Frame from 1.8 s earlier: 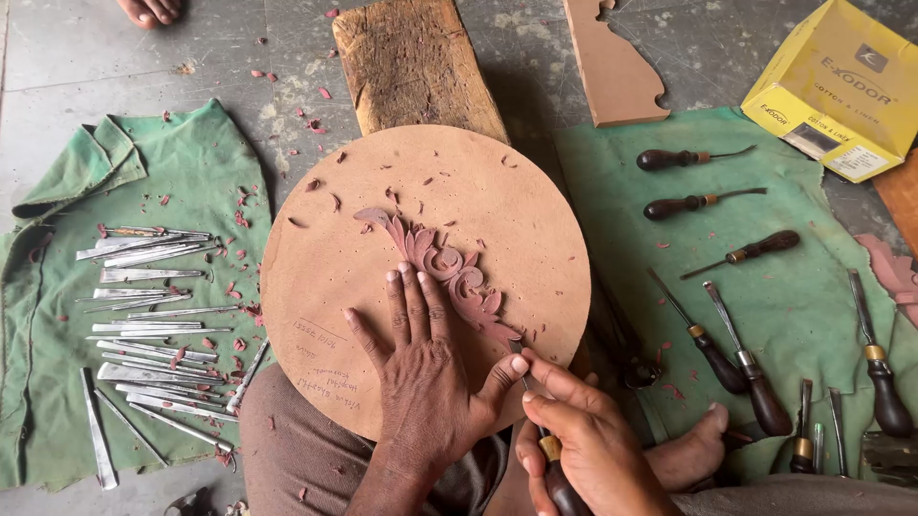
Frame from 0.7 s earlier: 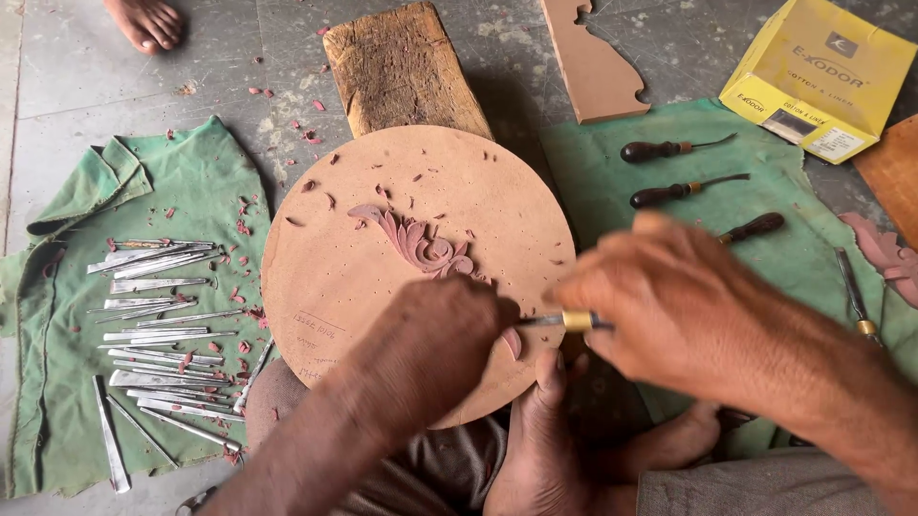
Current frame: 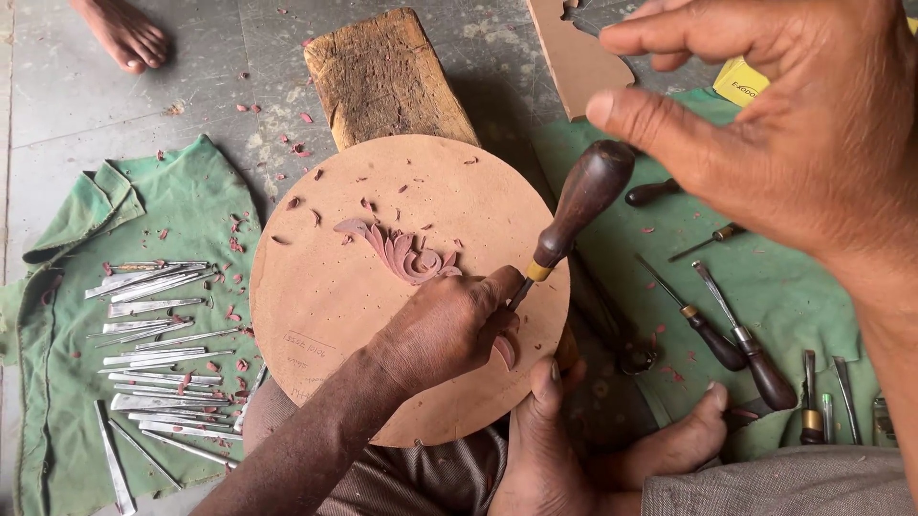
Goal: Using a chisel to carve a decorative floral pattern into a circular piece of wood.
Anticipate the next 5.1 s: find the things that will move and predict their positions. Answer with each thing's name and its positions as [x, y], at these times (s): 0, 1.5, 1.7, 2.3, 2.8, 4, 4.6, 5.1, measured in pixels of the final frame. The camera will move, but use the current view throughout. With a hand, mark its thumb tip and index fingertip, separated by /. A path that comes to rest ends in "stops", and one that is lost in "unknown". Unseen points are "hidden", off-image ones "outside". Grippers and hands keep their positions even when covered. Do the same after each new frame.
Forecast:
dark-handled chisel with brass ferrule: [538, 269] [580, 457] [606, 453] [569, 404] [532, 410] [821, 360] [827, 232] [829, 248]
long wide gouge with dark handle and brass ferrule: [860, 310] [860, 310] [860, 310] [860, 310] [860, 310] [860, 310] [860, 310] [878, 200]
left hand: [510, 324]/[505, 305] [511, 433]/[527, 406] [529, 381]/[479, 284] [541, 364]/[400, 286] [526, 354]/[412, 282] [463, 426]/[367, 317] unknown
right hand: [611, 99]/[626, 54] [628, 481]/[585, 439] [606, 447]/[568, 423] [574, 398]/[538, 368] [553, 401]/[527, 376] [662, 359]/[650, 319] [707, 239]/[724, 236] [689, 248]/[696, 235]

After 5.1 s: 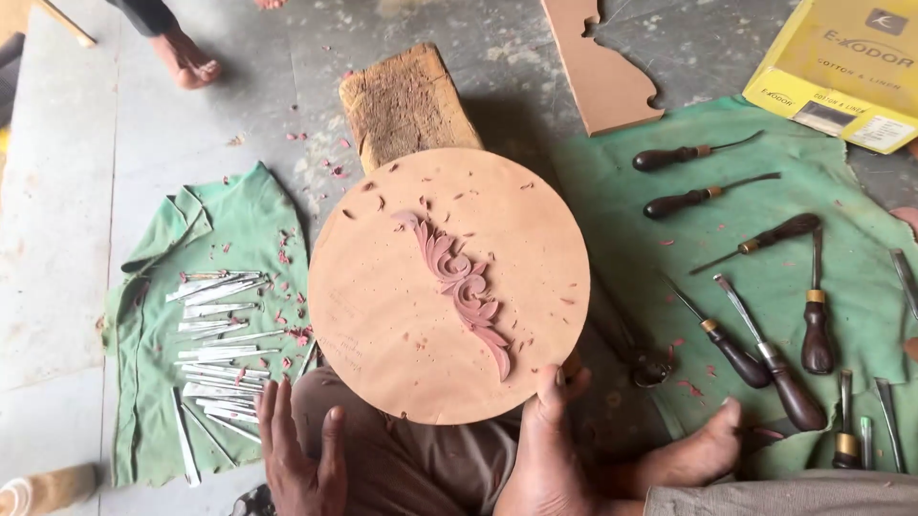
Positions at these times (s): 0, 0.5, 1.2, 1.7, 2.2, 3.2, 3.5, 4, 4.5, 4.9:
long wide gouge with dark handle and brass ferrule: [909, 294] [808, 474] outside outside outside outside outside outside [528, 514] [584, 513]
left hand: [342, 414]/[283, 386] [538, 454]/[432, 327] [568, 455]/[448, 316] [563, 434]/[445, 318] [558, 431]/[448, 316] [557, 420]/[448, 317] [553, 415]/[445, 315] [552, 412]/[447, 318] [529, 389]/[451, 317] [507, 386]/[453, 316]
right hand: [731, 297]/[740, 282] [806, 428]/[814, 354] outside/[554, 453] outside/[546, 451] [569, 515]/[549, 446] [572, 506]/[552, 453] [573, 490]/[549, 428] [575, 487]/[549, 432] [528, 455]/[529, 410] [604, 451]/[625, 390]

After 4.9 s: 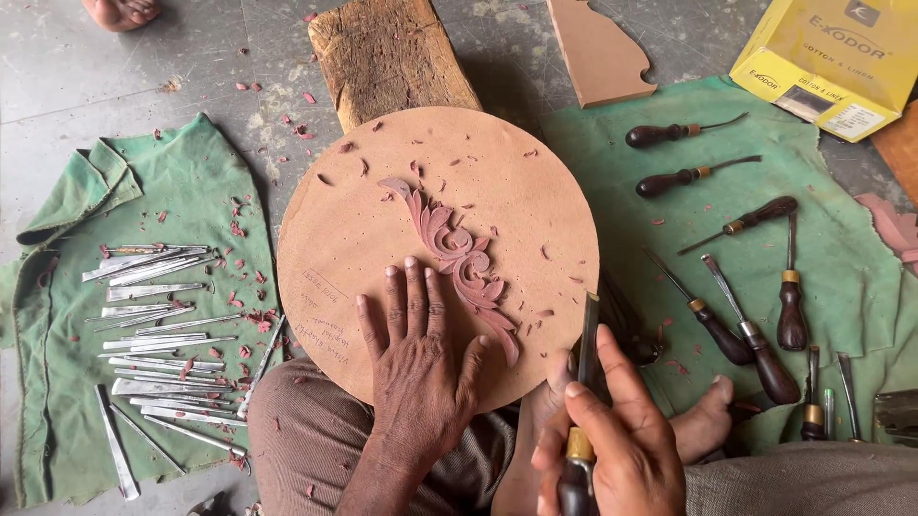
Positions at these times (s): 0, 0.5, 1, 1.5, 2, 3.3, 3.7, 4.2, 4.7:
long wide gouge with dark handle and brass ferrule: [581, 443] [608, 488] [444, 329] [420, 285] [436, 278] [457, 264] [469, 260] [478, 264] [488, 263]
left hand: [480, 338]/[423, 270] [454, 409]/[461, 361] [490, 398]/[484, 392] [493, 321]/[471, 325] [496, 318]/[475, 323] [504, 317]/[488, 289] [506, 317]/[489, 288] [510, 326]/[497, 298] [510, 331]/[499, 306]
right hand: [576, 394]/[592, 338] [598, 499]/[564, 411] [535, 222]/[496, 135] [274, 176]/[224, 144] [160, 152]/[283, 196] [236, 51]/[346, 144] [265, 83]/[373, 173] [309, 71]/[392, 128] [364, 73]/[400, 108]

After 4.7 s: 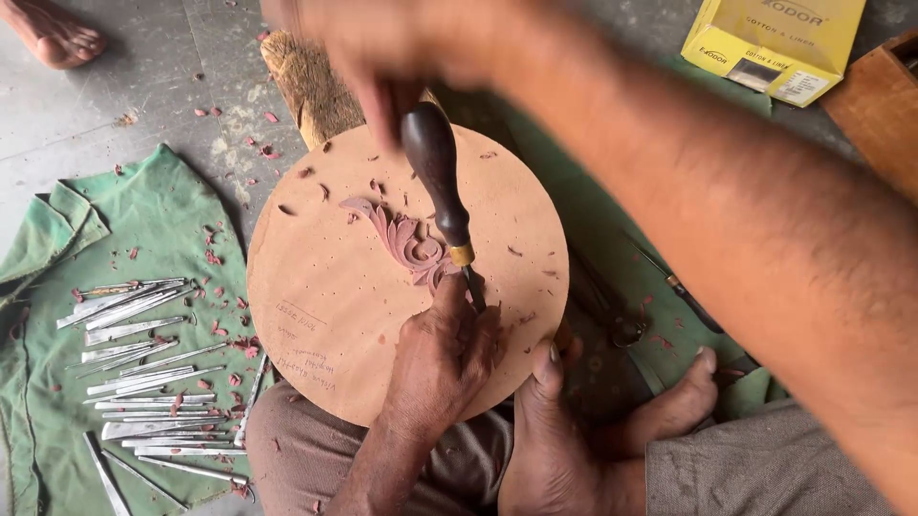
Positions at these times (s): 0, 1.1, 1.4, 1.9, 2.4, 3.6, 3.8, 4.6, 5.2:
long wide gouge with dark handle and brass ferrule: [462, 254] [478, 267] [484, 278] [490, 308] [419, 268] [447, 268] [451, 266] [474, 277] [508, 302]
left hand: [490, 317]/[476, 295] [496, 328]/[484, 308] [500, 338]/[487, 317] [496, 357]/[486, 341] [479, 309]/[460, 305] [486, 320]/[472, 301] [488, 322]/[474, 297] [494, 335]/[480, 297] [510, 357]/[502, 335]
right hand: [318, 82]/[357, 112] [300, 69]/[403, 156] [297, 90]/[413, 182] [312, 82]/[408, 186] outside/[294, 80] [243, 109]/[356, 183] [232, 46]/[351, 162] [289, 56]/[404, 156] [428, 208]/[495, 255]

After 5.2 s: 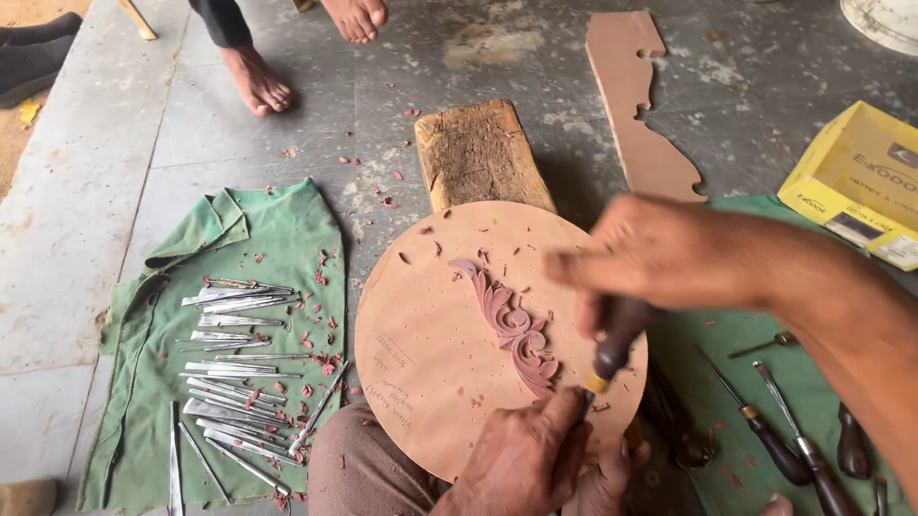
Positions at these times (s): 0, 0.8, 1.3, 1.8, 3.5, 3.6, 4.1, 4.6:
round wooden board with floral carving: [501, 344] [514, 364] [517, 369] [501, 348] [514, 363] [488, 369] [482, 372] [528, 373]
long wide gouge with dark handle and brass ferrule: [597, 381] [835, 438] [828, 466] [821, 494] hidden outside [866, 478] [730, 404]
right hand: [561, 279]/[605, 334] [893, 457]/[831, 439] unknown

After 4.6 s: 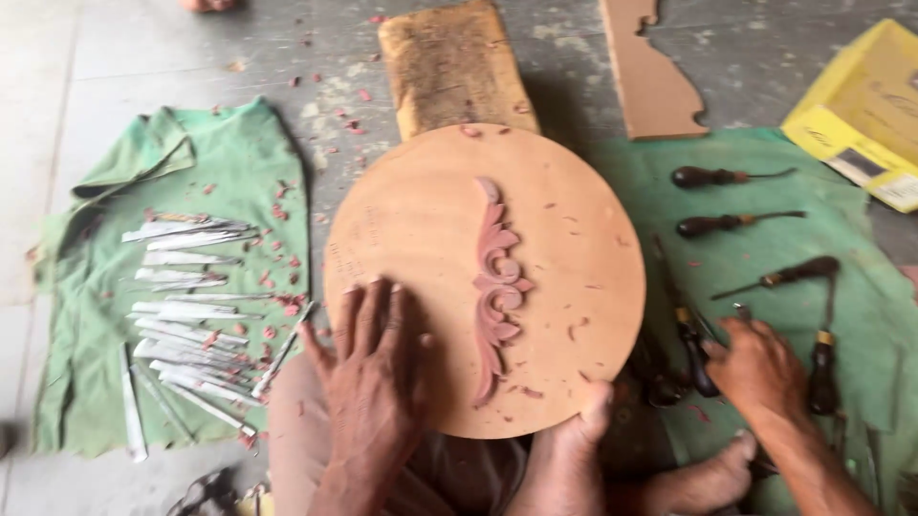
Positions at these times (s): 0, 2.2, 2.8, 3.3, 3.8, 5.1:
round wooden board with floral carving: [485, 281] [459, 290] stops
slim chisel with dark handle and brass ferrule: hidden hidden [596, 436] [582, 434] [558, 431] [551, 417]
left hand: [421, 345]/[394, 288] [499, 365]/[383, 279] [500, 374]/[379, 280] [505, 372]/[383, 264] [500, 363]/[380, 260] [495, 345]/[379, 260]

